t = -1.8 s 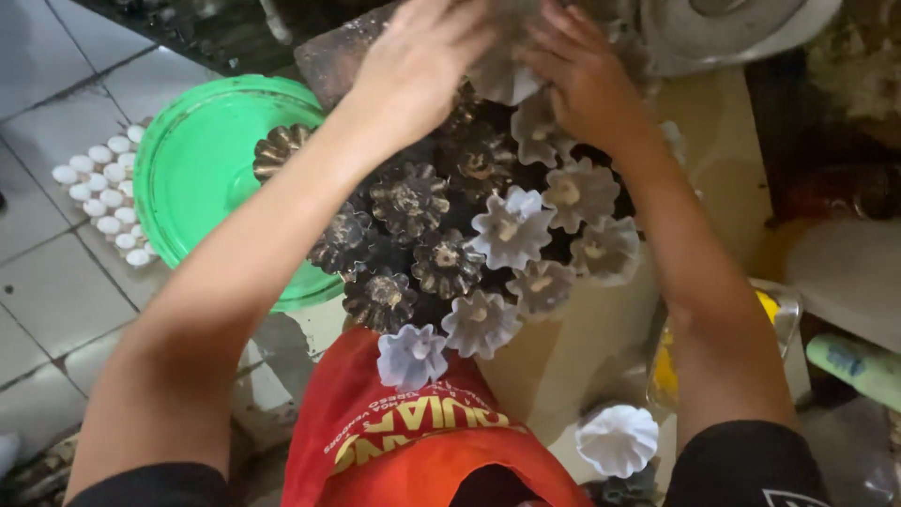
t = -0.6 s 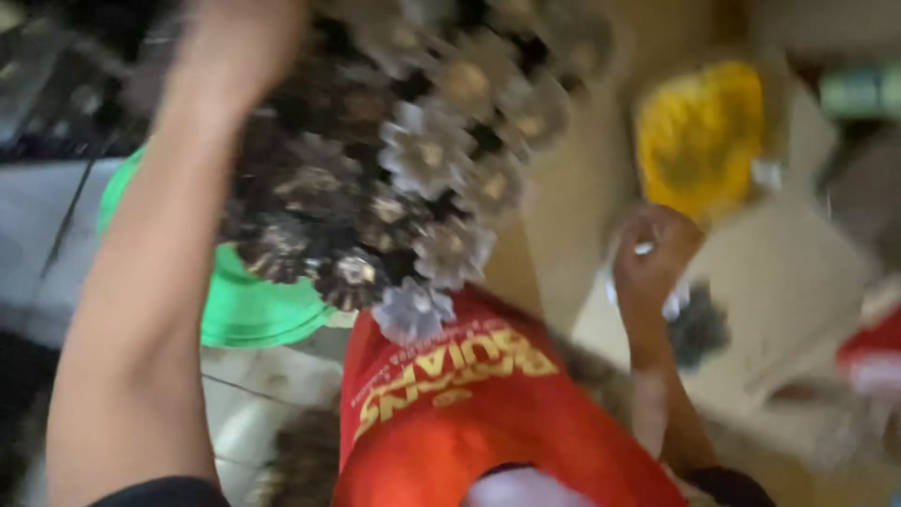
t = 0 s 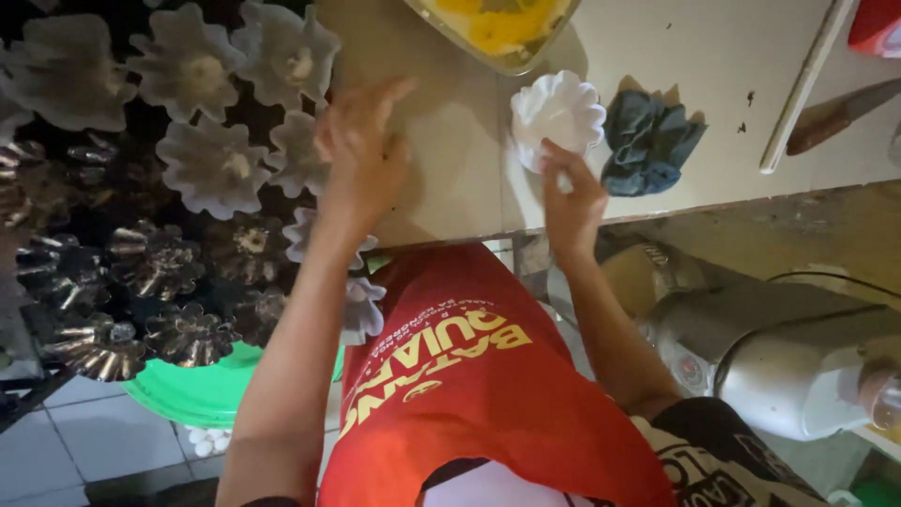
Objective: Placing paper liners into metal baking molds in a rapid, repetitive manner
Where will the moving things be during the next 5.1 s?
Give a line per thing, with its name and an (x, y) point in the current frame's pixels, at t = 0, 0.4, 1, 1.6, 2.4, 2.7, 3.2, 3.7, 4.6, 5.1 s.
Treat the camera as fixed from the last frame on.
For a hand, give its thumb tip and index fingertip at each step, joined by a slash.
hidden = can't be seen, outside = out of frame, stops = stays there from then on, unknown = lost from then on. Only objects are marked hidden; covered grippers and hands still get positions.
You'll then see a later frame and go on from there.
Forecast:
white fluted paper liner: (555, 118) outside outside (102, 180) (130, 181) (143, 175) (123, 176) stops
white fluted paper liner: hidden hidden hidden hidden hidden hidden (455, 60) (488, 32) outside (57, 45)
left hand: (383, 148)/(412, 85) (437, 90)/(421, 33) (434, 99)/(431, 39) (58, 364)/outside (154, 242)/(130, 202) (130, 242)/(123, 194) (267, 211)/(246, 140) (355, 111)/(353, 47) (435, 84)/(429, 30) (135, 298)/(83, 245)
right hand: (547, 159)/(547, 151) outside outside (93, 205)/(80, 229) (168, 233)/(119, 211) (225, 143)/(191, 148) (453, 117)/(448, 109) (496, 79)/(494, 73) outside (114, 86)/(76, 88)

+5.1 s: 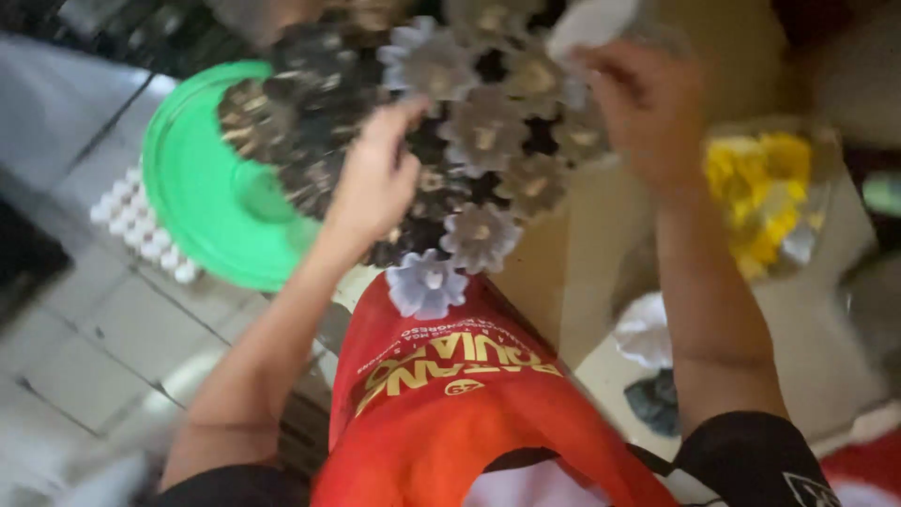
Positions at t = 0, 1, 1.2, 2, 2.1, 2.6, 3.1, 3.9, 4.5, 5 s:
white fluted paper liner: (591, 25) outside outside (426, 15) (426, 15) (426, 15) (426, 15) (426, 15) hidden hidden
white fluted paper liner: hidden hidden hidden (696, 338) (696, 338) (730, 341) (711, 337) (711, 191) (698, 344) (390, 157)
left hand: (404, 164)/(431, 106) (342, 45)/(355, 19) (354, 29)/(367, 22) (648, 246)/(720, 243) (663, 270)/(725, 270) (676, 283)/(707, 260) (667, 260)/(691, 223) (689, 265)/(703, 234) (572, 349)/(608, 336) (292, 232)/(298, 170)
right hand: (592, 79)/(581, 60) (376, 53)/(377, 20) (398, 36)/(376, 1) (691, 374)/(712, 385) (664, 360)/(703, 359) (732, 368)/(735, 372) (691, 357)/(699, 353) (717, 224)/(714, 210) (733, 370)/(746, 353) (414, 188)/(404, 200)

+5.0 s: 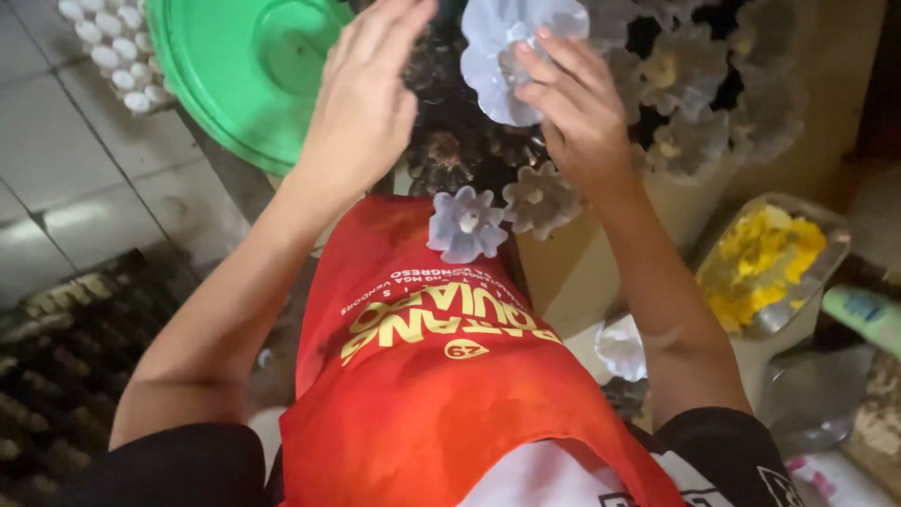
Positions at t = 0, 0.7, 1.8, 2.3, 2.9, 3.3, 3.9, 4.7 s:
white fluted paper liner: (518, 54) (616, 134) (622, 126) (625, 144) (502, 27) (527, 25) stops
white fluted paper liner: hidden hidden hidden hidden hidden (677, 326) (785, 387) (751, 229)
left hand: (394, 94)/(442, 17) (563, 166)/(582, 150) (563, 144)/(576, 141) (571, 132)/(612, 152) (468, 21)/(478, 23) (604, 149)/(673, 137) (662, 261)/(706, 243) (708, 270)/(734, 247)
right hand: (556, 94)/(533, 105) (561, 188)/(608, 153) (588, 163)/(607, 147) (748, 339)/(782, 338) (648, 380)/(662, 389) (633, 314)/(646, 323) (781, 394)/(790, 401) (762, 230)/(775, 239)

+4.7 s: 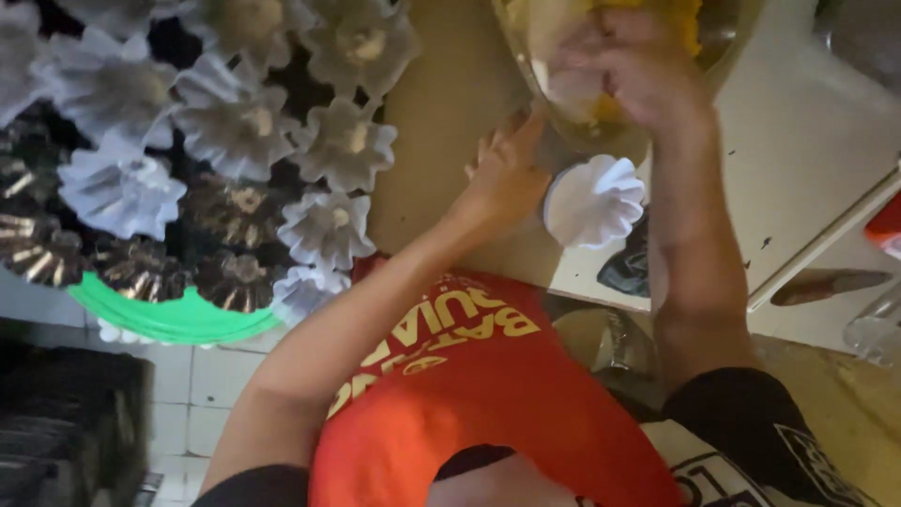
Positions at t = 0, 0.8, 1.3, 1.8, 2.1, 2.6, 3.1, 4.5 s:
white fluted paper liner: (566, 56) (216, 282) (227, 219) (250, 202) (243, 204) stops
white fluted paper liner: hidden hidden hidden hidden hidden (577, 228) (716, 201) (203, 307)
left hand: (525, 178)/(548, 111) (161, 351)/(150, 310) (238, 277)/(238, 257) (241, 269)/(247, 244) (227, 273)/(236, 255) (365, 311)/(411, 298) (508, 231)/(535, 177) (276, 426)/(286, 374)
right hand: (569, 54)/(589, 49) (249, 273)/(196, 289) (253, 310)/(215, 256) (255, 258)/(245, 236) (541, 236)/(562, 230) (559, 257)/(559, 259) (717, 236)/(735, 238) (269, 319)/(239, 333)

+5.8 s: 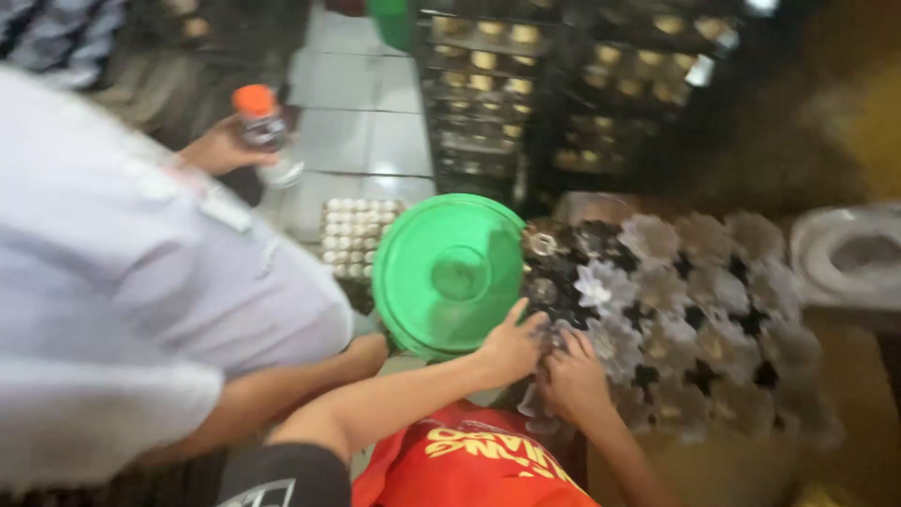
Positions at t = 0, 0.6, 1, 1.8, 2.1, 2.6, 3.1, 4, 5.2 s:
white fluted paper liner: (558, 338) (549, 337) (546, 327) (551, 326) (554, 318) (530, 336) stops
left hand: (532, 353)/(535, 347) (530, 347)/(528, 347) (515, 341)/(531, 338) (536, 337)/(546, 337) (530, 336)/(541, 333) (475, 356)/(491, 332) (471, 366)/(486, 344) (470, 440)/(521, 427) unknown
right hand: (537, 368)/(543, 358) (539, 369)/(541, 356) (535, 366)/(542, 347) (532, 353)/(548, 337) (540, 342)/(549, 320) (526, 369)/(517, 356) (525, 364)/(524, 360) (532, 367)/(520, 355) (404, 409)/(410, 404)

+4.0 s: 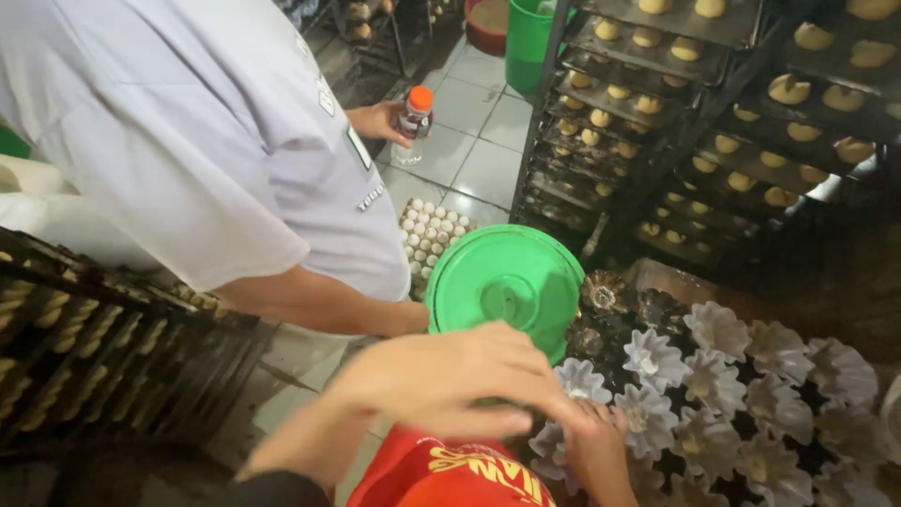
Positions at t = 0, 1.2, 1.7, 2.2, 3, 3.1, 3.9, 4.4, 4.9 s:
left hand: (530, 434)/(578, 442) (378, 497)/(482, 492) (515, 188)/(515, 183) (517, 354)/(527, 331) (620, 427)/(610, 440) (638, 361)/(657, 385) outside outside outside
right hand: (566, 422)/(557, 407) (446, 405)/(452, 403) (599, 270)/(605, 272) (615, 416)/(624, 423) outside outside outside outside outside

